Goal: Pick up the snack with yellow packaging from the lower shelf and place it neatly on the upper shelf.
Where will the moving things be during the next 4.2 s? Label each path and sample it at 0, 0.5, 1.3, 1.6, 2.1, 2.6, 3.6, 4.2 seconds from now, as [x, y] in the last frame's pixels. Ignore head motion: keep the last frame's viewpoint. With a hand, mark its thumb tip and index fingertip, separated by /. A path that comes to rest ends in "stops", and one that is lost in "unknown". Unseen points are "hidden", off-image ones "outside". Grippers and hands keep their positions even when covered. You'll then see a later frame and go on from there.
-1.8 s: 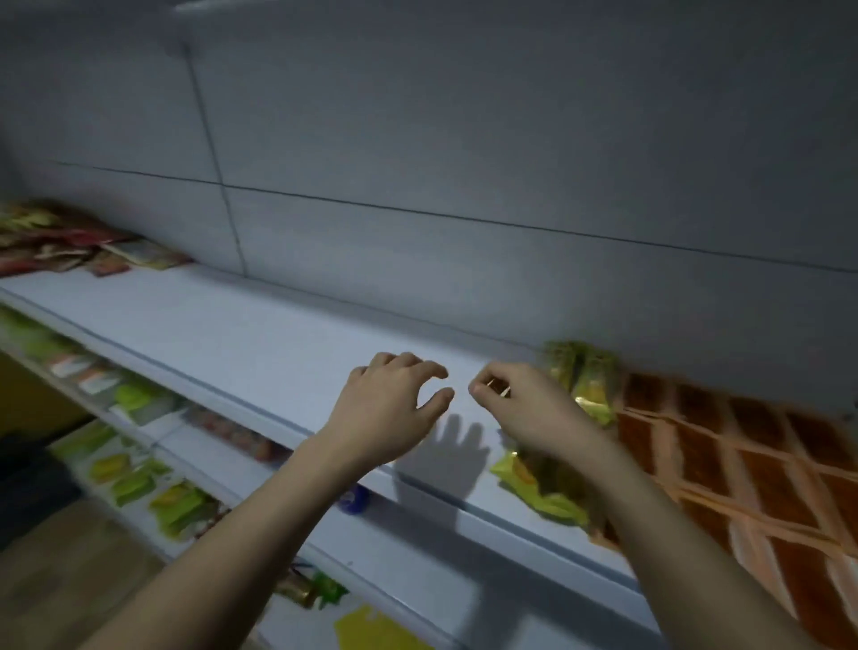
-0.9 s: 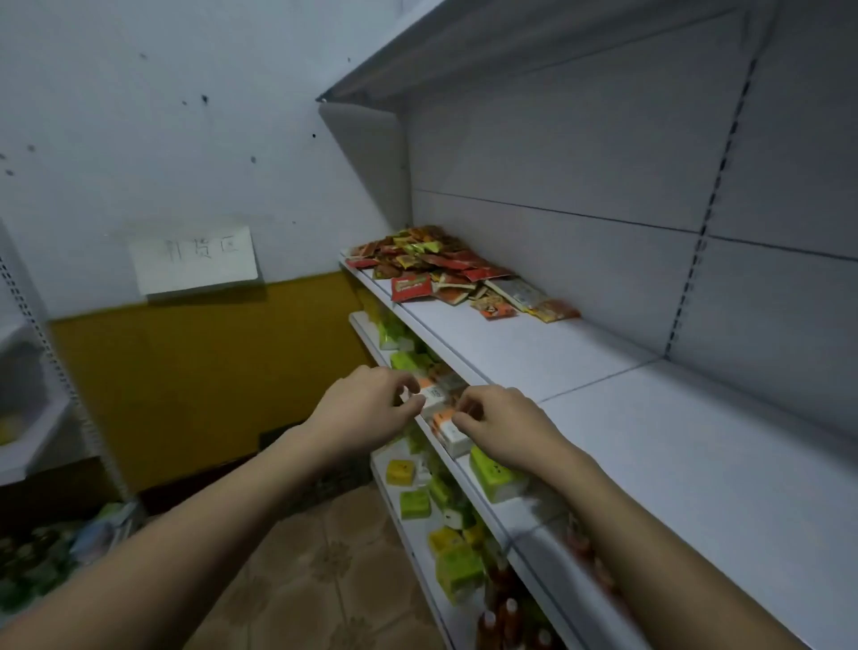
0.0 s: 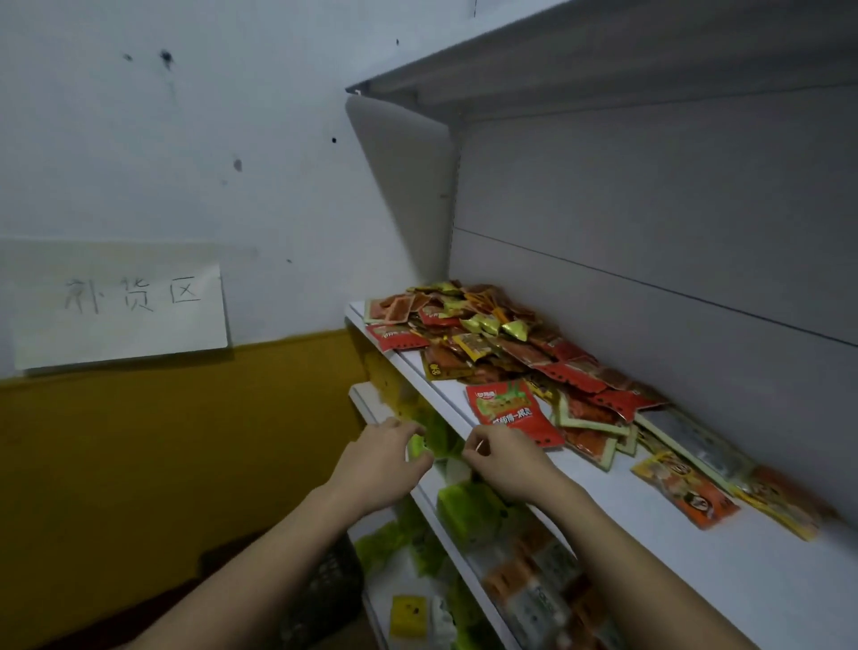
orange spicy strip packet: hidden hidden hidden [520, 311] [529, 314] [531, 270] [495, 282] [497, 284]
orange spicy strip packet: hidden hidden hidden hidden hidden [509, 298] [521, 306] [520, 282]
left hand: [436, 448]/[429, 428] [432, 354]/[432, 348] [466, 275]/[470, 278] [488, 277]/[492, 281] [512, 283]/[517, 285] [515, 262]/[518, 269] [494, 279]/[500, 276] [506, 276]/[509, 273]
right hand: [464, 450]/[465, 456] [468, 343]/[466, 353] [511, 300]/[529, 308] [514, 310]/[533, 307] [533, 304]/[543, 307] [541, 277]/[537, 274] [526, 326]/[538, 328] [529, 302]/[533, 311]

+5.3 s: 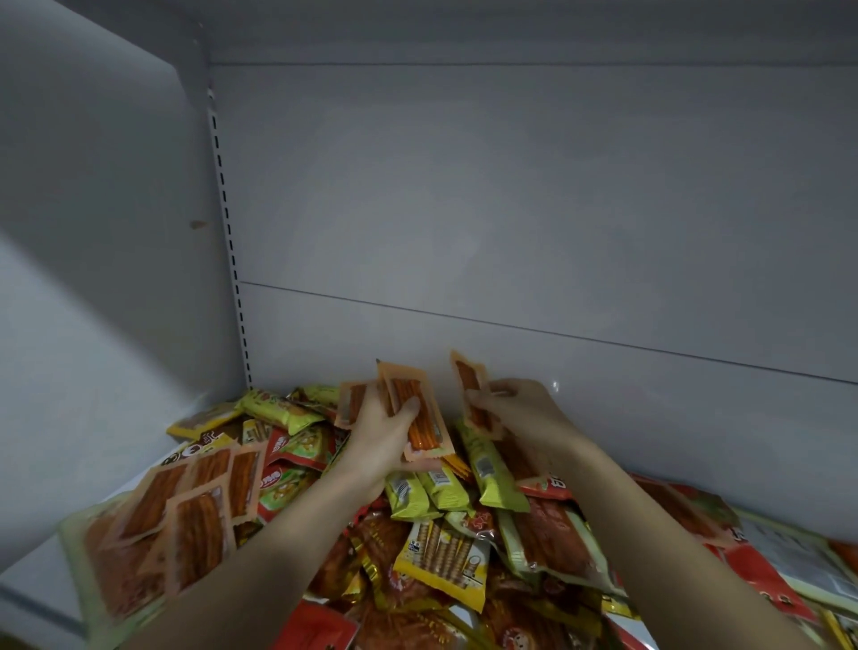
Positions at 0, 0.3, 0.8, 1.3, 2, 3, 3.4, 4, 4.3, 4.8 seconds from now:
orange spicy strip packet: [406, 413] [355, 403] [278, 413] [328, 408] [616, 524] hidden hidden hidden hidden hidden
orange spicy strip packet: [416, 411] [362, 401] [276, 411] [323, 405] [652, 551] hidden hidden hidden hidden hidden
orange spicy strip packet: [473, 394] [387, 401] [249, 407] [272, 403] outside hidden hidden hidden hidden hidden
orange spicy strip packet: [357, 403] [357, 403] [357, 403] [417, 396] [704, 558] hidden hidden hidden hidden hidden
left hand: [418, 393]/[411, 377] [368, 383]/[364, 371] [286, 394]/[280, 385] [338, 390]/[335, 374] [680, 556]/[652, 500] unknown
right hand: [468, 390]/[473, 392] [390, 372]/[399, 369] [378, 407]/[405, 421] [440, 387]/[438, 410] [736, 605]/[742, 606] unknown

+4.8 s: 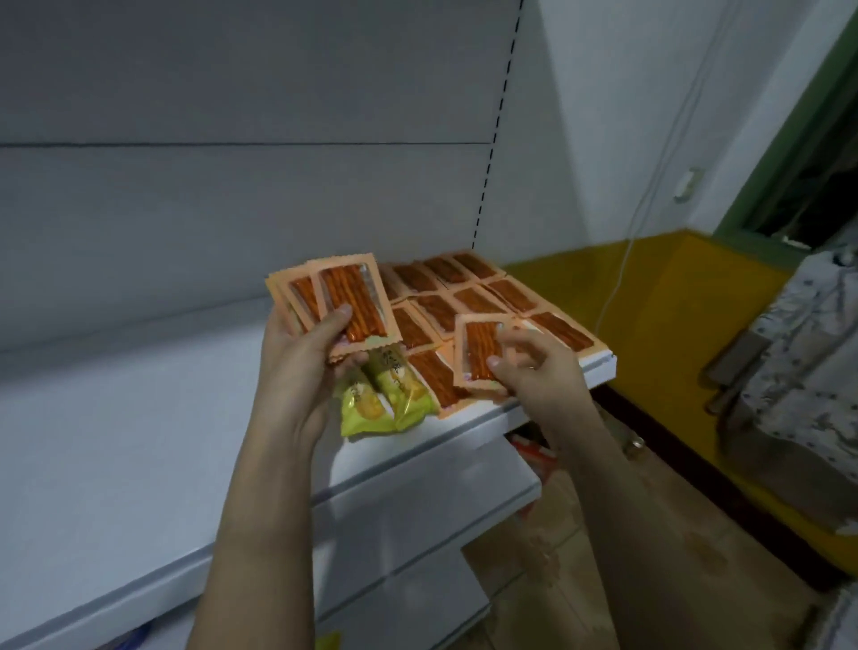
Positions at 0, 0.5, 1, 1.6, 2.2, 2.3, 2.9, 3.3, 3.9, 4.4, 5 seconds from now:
orange spicy strip packet: [292, 308] [351, 283] [444, 317] [468, 355] [522, 332] [533, 321] [539, 315] [572, 299] [560, 331] [600, 323] hidden
orange spicy strip packet: [314, 306] [361, 283] [444, 316] [464, 344] [531, 329] [536, 321] [540, 340] [540, 340] [540, 340] hidden hidden
orange spicy strip packet: [354, 303] [394, 275] [474, 307] [513, 348] [527, 348] [529, 348] [543, 347] [543, 347] [543, 347] [543, 347] hidden
orange spicy strip packet: [483, 352] [474, 363] [509, 367] [509, 367] [509, 367] [509, 367] [509, 367] [509, 367] [509, 367] [509, 367] hidden
left hand: [349, 306]/[335, 285] [380, 281]/[356, 269] [460, 316]/[429, 305] [457, 341]/[431, 336] [517, 326]/[496, 322] [510, 319]/[508, 314] [507, 316]/[512, 314] [532, 309]/[515, 294] [511, 348]/[496, 330] [468, 343]/[453, 321] unknown
right hand: [492, 355]/[495, 333] [464, 368]/[452, 371] [481, 292]/[473, 290] [493, 339]/[489, 327] [519, 314]/[510, 296] [528, 310]/[522, 287] [532, 312]/[531, 302] [559, 283]/[552, 268] [553, 314]/[546, 299] [503, 315]/[492, 314] unknown

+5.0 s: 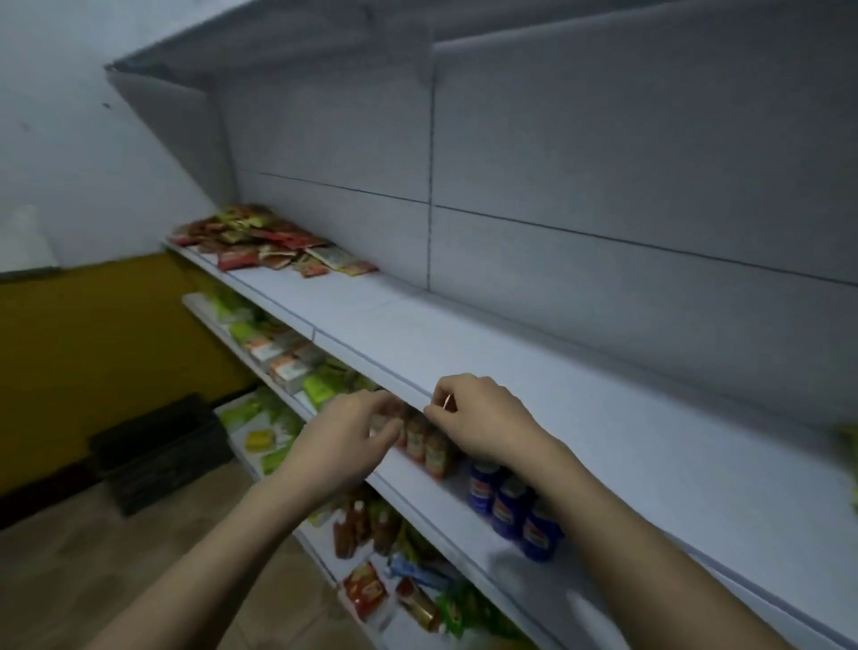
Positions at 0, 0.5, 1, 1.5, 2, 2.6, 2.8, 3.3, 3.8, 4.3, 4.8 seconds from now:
long yellow snack pack: hidden hidden hidden [259, 221] [259, 221] [259, 219] [257, 209] [225, 210] [221, 216] [230, 208] [206, 209]
long yellow snack pack: hidden hidden hidden hidden [242, 221] [242, 221] [242, 221] [240, 218] [237, 214] [237, 200] [218, 208]
left hand: [404, 414]/[406, 404] [232, 292]/[229, 303] [194, 227]/[194, 234] [159, 220]/[164, 225] [182, 212]/[189, 215] [225, 210]/[231, 212] [224, 200]/[230, 201] [219, 197]/[228, 200] [221, 202]/[224, 205] [223, 189]/[236, 197] [209, 198]/[215, 197]
right hand: [427, 403]/[432, 411] [247, 297]/[260, 306] [210, 225]/[231, 239] [183, 220]/[192, 227] [204, 209]/[209, 218] [254, 211]/[259, 212] [251, 205]/[256, 206] [231, 208]/[226, 207] [233, 208]/[238, 212] [234, 203]/[229, 200] [235, 209]/[230, 211]

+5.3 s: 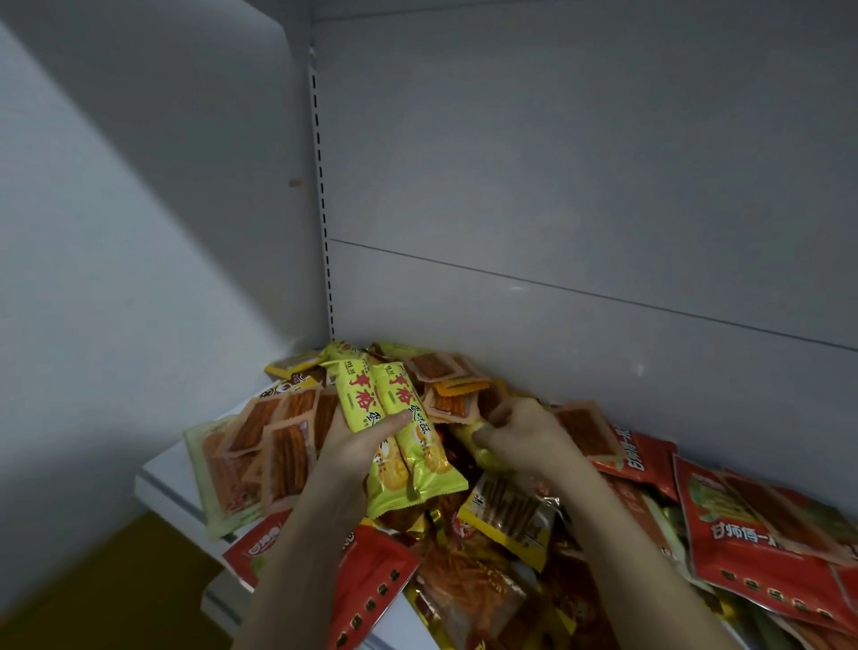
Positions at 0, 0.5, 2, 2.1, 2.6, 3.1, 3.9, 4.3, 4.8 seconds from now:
long yellow snack pack: [371, 434] [445, 429] outside outside hidden hidden hidden hidden hidden
long yellow snack pack: [417, 430] [492, 428] outside hidden hidden hidden hidden hidden hidden
long yellow snack pack: [479, 444] [553, 407] hidden hidden hidden hidden hidden hidden hidden
left hand: [413, 415]/[395, 391] [488, 411]/[477, 388] unknown
right hand: [474, 430]/[488, 423] [568, 416]/[571, 398] unknown

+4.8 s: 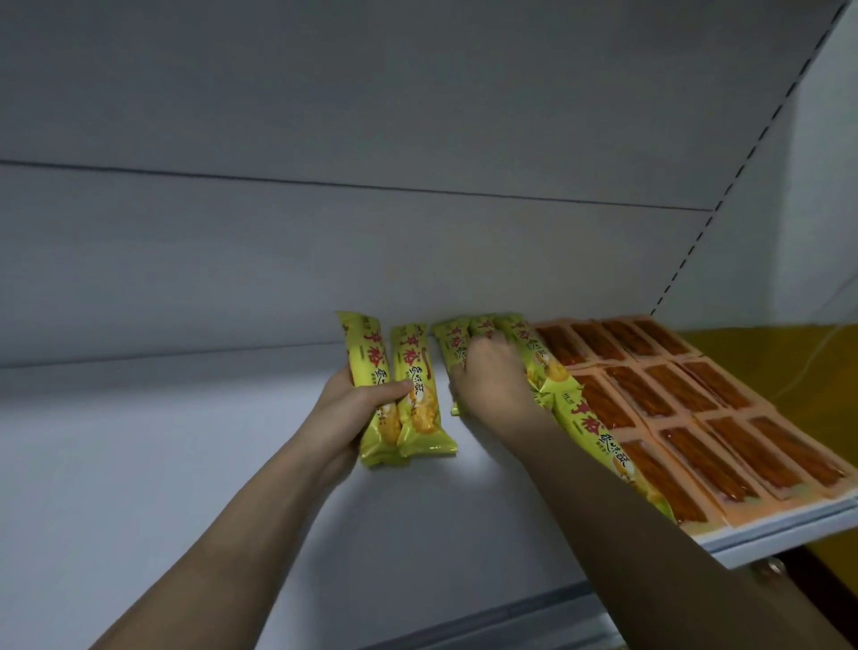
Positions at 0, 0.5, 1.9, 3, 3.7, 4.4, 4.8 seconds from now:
long yellow snack pack: [373, 389] [422, 459] [400, 407] [474, 385] hidden hidden hidden
long yellow snack pack: [420, 390] [472, 460] [542, 494] [542, 494] hidden hidden hidden
long yellow snack pack: [454, 354] [485, 369] [485, 369] hidden hidden hidden hidden
left hand: [413, 390]/[407, 378] [468, 457]/[454, 438] [413, 384]/[375, 372] [419, 385]/[388, 373] unknown
right hand: [461, 358]/[474, 355] [534, 366]/[529, 356] [554, 372]/[547, 356] [453, 339]/[447, 329] unknown

